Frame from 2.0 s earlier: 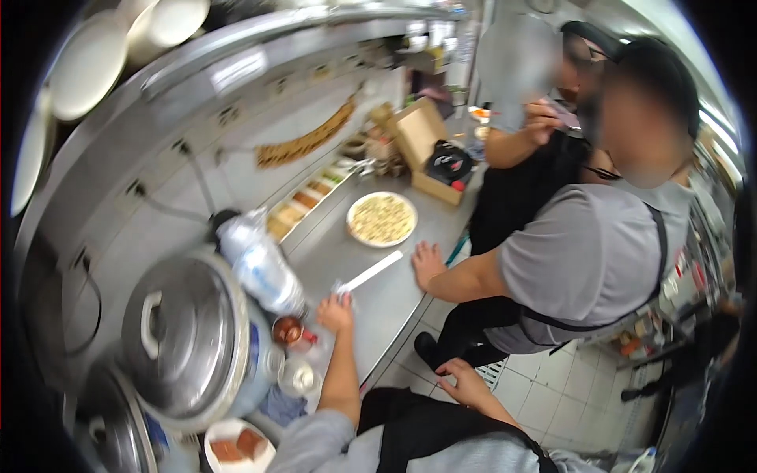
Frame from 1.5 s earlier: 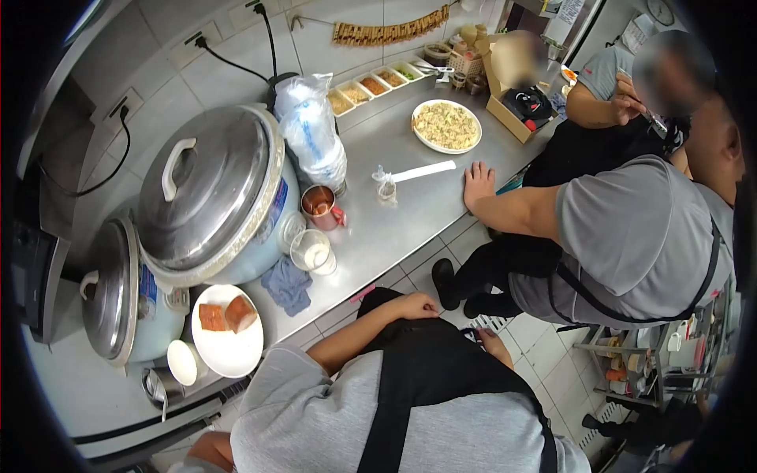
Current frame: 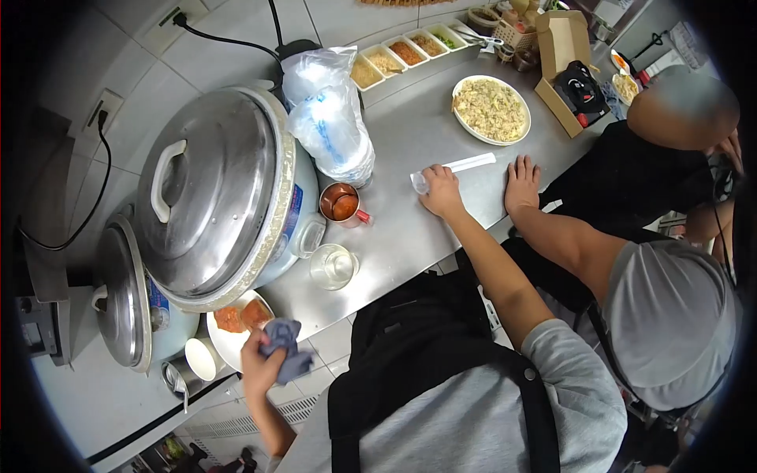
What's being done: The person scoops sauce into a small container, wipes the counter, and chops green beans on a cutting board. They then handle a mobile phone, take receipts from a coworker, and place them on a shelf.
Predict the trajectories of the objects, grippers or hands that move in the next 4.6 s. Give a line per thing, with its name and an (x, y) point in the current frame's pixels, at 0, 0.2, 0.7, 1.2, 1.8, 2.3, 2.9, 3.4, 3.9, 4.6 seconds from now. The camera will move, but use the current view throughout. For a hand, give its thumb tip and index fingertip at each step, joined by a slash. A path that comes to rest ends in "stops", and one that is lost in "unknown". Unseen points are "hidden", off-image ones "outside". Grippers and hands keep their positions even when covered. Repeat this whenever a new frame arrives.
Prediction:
blue-grey wiping cloth: (285, 348) (352, 335) (406, 144) (426, 167) (435, 269) (432, 266) (400, 214) (398, 197) (400, 205) (400, 205)
small clear plastic sauce container: (420, 182) (433, 203) (441, 237) (450, 230) (441, 170) stops
long white paper-wrapped utensil: (468, 163) (478, 179) (476, 209) (484, 198) (460, 152) stops
clear plastic cup: (332, 266) (332, 266) (332, 266) (332, 266) (332, 266) (332, 266) (332, 266) (332, 268) (329, 242) (335, 246)
left hand: (280, 350)/(270, 347) (352, 340)/(362, 298) (401, 131)/(389, 122) (432, 170)/(442, 158) (432, 286)/(451, 273) (425, 279)/(442, 262) (430, 239)/(416, 205) (360, 288)/(309, 276) (352, 260)/(320, 256) (481, 222)/(476, 200)
right hand: (423, 196)/(428, 173) (443, 211)/(440, 196) (453, 244)/(449, 229) (464, 232)/(458, 219) (395, 123)/(414, 105) (361, 88)/(356, 90) (426, 168)/(428, 152) (395, 236)/(388, 212) (372, 225)/(376, 204) (466, 299)/(475, 303)

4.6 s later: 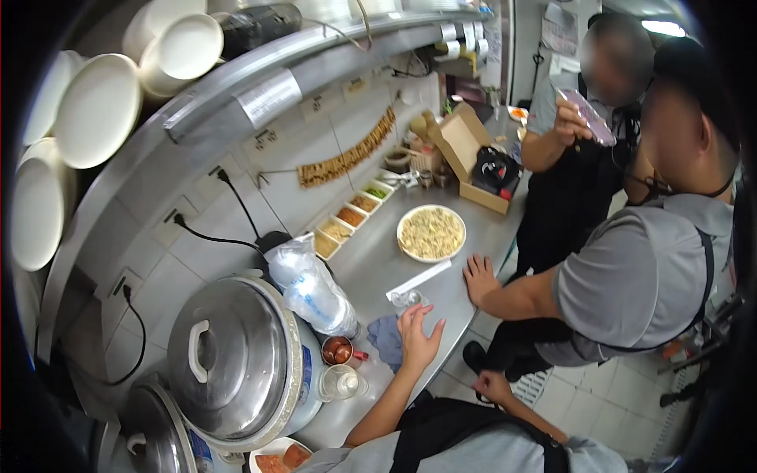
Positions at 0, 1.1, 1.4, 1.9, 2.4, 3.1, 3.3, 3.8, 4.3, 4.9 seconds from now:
left hand: (442, 322)/(431, 309) (519, 375)/(510, 380) (515, 382)/(504, 386) (405, 469)/outside outside (425, 440)/(420, 442) (435, 417)/(428, 416) (480, 402)/(470, 400) (409, 438)/(413, 433) (468, 411)/(460, 412)
right hand: (472, 385)/(482, 384) (530, 429)/(534, 422) (535, 366)/(536, 359) (479, 363)/(477, 363) (536, 419)/(538, 416) (523, 444)/(521, 446) (540, 447)/(537, 449) (672, 359)/(699, 348) (652, 344)/(668, 318) (627, 395)/(650, 379)

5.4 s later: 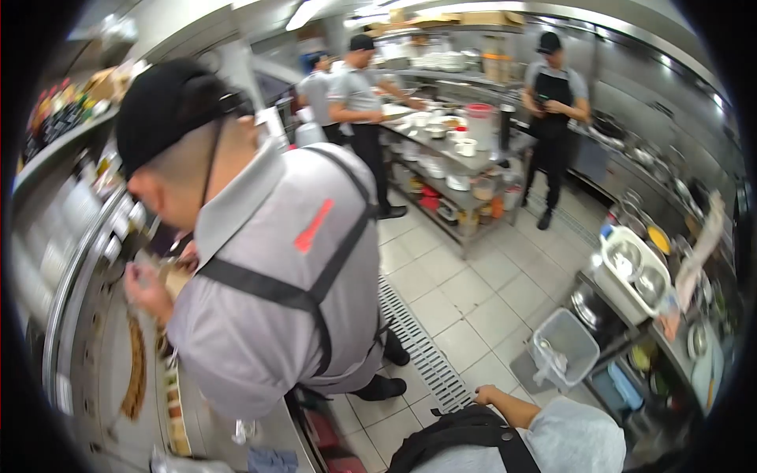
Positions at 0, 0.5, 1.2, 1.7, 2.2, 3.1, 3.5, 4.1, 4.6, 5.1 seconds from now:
wrapped bundle of green onions: hidden hidden hidden hidden hidden hidden hidden hidden (283, 257) (297, 187)
left hand: (195, 317)/(186, 313) (361, 434)/(357, 432) (418, 391)/(414, 401) (406, 279)/(407, 285) (391, 225)/(391, 227) (316, 199)/(317, 203) (273, 268)/(275, 271) (259, 292)/(260, 297) (294, 249)/(292, 254) (305, 200)/(300, 203)
right hand: (470, 402)/(475, 392) (508, 412)/(512, 413) (470, 292)/(469, 293) (515, 261)/(519, 263) (466, 218)/(468, 219) (360, 199)/(363, 201) (329, 196)/(331, 196) (358, 190)/(362, 193) (336, 202)/(340, 202) (288, 176)/(289, 179)

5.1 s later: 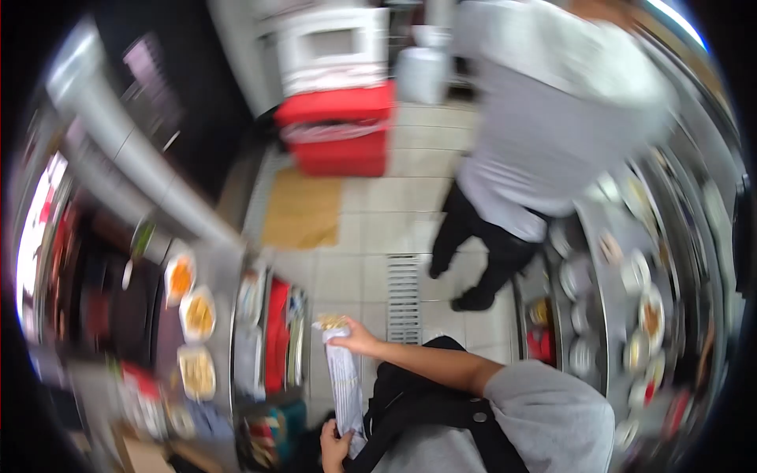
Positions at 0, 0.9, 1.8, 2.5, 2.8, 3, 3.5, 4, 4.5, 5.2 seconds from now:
wrapped bundle of green onions: (344, 381) (535, 308) (395, 153) (442, 72) (443, 75) (452, 78) (505, 113) (520, 127) (555, 160) (552, 171)
left hand: (352, 433)/(340, 427) (523, 330)/(528, 298) (408, 149)/(400, 137) (449, 77)/(452, 72) (447, 80)/(453, 78) (452, 82)/(460, 82) (493, 107)/(513, 114) (509, 123)/(527, 131) (555, 166)/(567, 167) (556, 178)/(552, 169)
right hand: (331, 339)/(333, 321) (524, 305)/(537, 304) (596, 70)/(616, 66) (620, 105)/(635, 110) (609, 103)/(627, 112) (624, 69)/(633, 71) (579, 104)/(603, 102) (577, 90)/(598, 81) (605, 153)/(611, 152) (579, 157)/(584, 152)

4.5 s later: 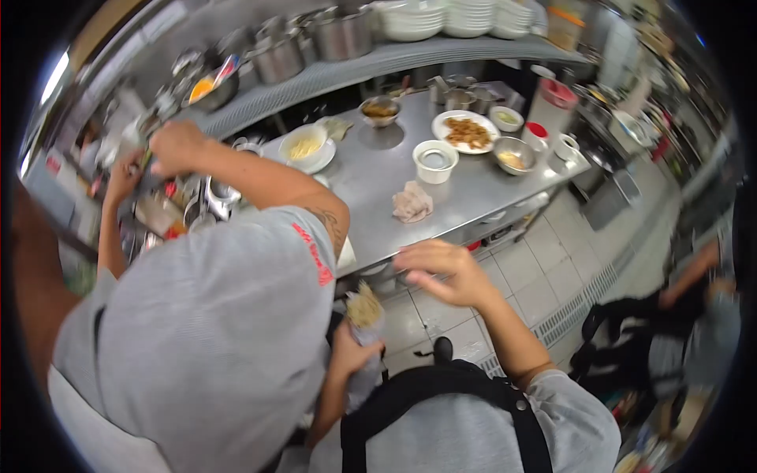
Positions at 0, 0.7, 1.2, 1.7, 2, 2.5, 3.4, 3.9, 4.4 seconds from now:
wrapped bundle of green onions: (364, 337) (346, 319) (350, 316) (316, 260) (314, 271) (315, 274) (313, 270) (312, 271) (308, 275)
orange-handled kitchen knife: (297, 231) (297, 231) (291, 212) (320, 208) (333, 196) (327, 205) (321, 202) (301, 213) (304, 183)
left hand: (382, 341)/(365, 312) (361, 315)/(336, 316) (368, 311)/(343, 318) (322, 231)/(296, 249) (321, 229)/(301, 235) (322, 231)/(304, 235) (321, 232)/(304, 236) (321, 232)/(306, 235) (314, 234)/(301, 237)
right hand: (411, 280)/(402, 264) (294, 260)/(280, 247) (288, 253)/(285, 254) (338, 226)/(340, 219) (363, 212)/(365, 211) (364, 207)/(370, 205) (358, 206)/(365, 199) (333, 220)/(339, 214) (337, 192)/(344, 189)

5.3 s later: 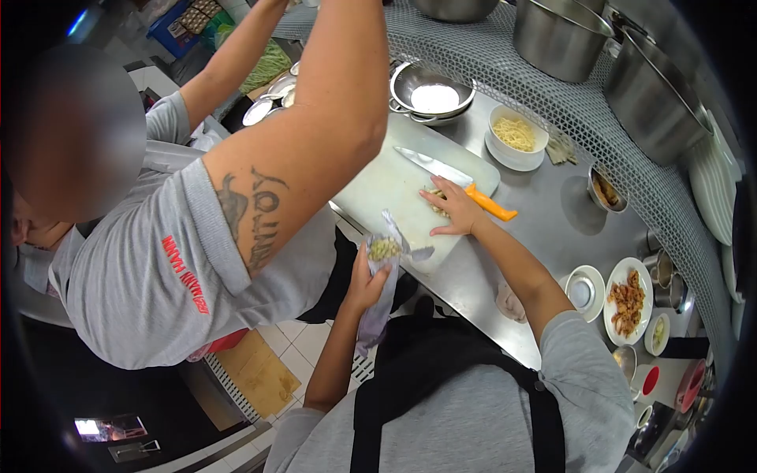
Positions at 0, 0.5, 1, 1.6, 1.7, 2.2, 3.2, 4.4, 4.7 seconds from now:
wrapped bundle of green onions: (378, 286) (372, 304) (359, 335) (345, 368) (348, 365) outside outside (498, 471) (559, 463)
cut-off green onion root ends: (439, 203) (428, 220) (347, 104) hidden hidden hidden hidden hidden hidden
left hand: (387, 265)/(379, 241) (376, 283)/(367, 256) (381, 303)/(375, 285) (357, 380)/(329, 364) (359, 373)/(335, 363) outside outside (505, 472)/(518, 454) (566, 464)/(578, 450)
right hand: (434, 229)/(424, 193) (425, 222)/(424, 217) (349, 104)/(347, 88) (389, 244)/(393, 245) (388, 290)/(373, 290) (323, 423)/(312, 422) unknown

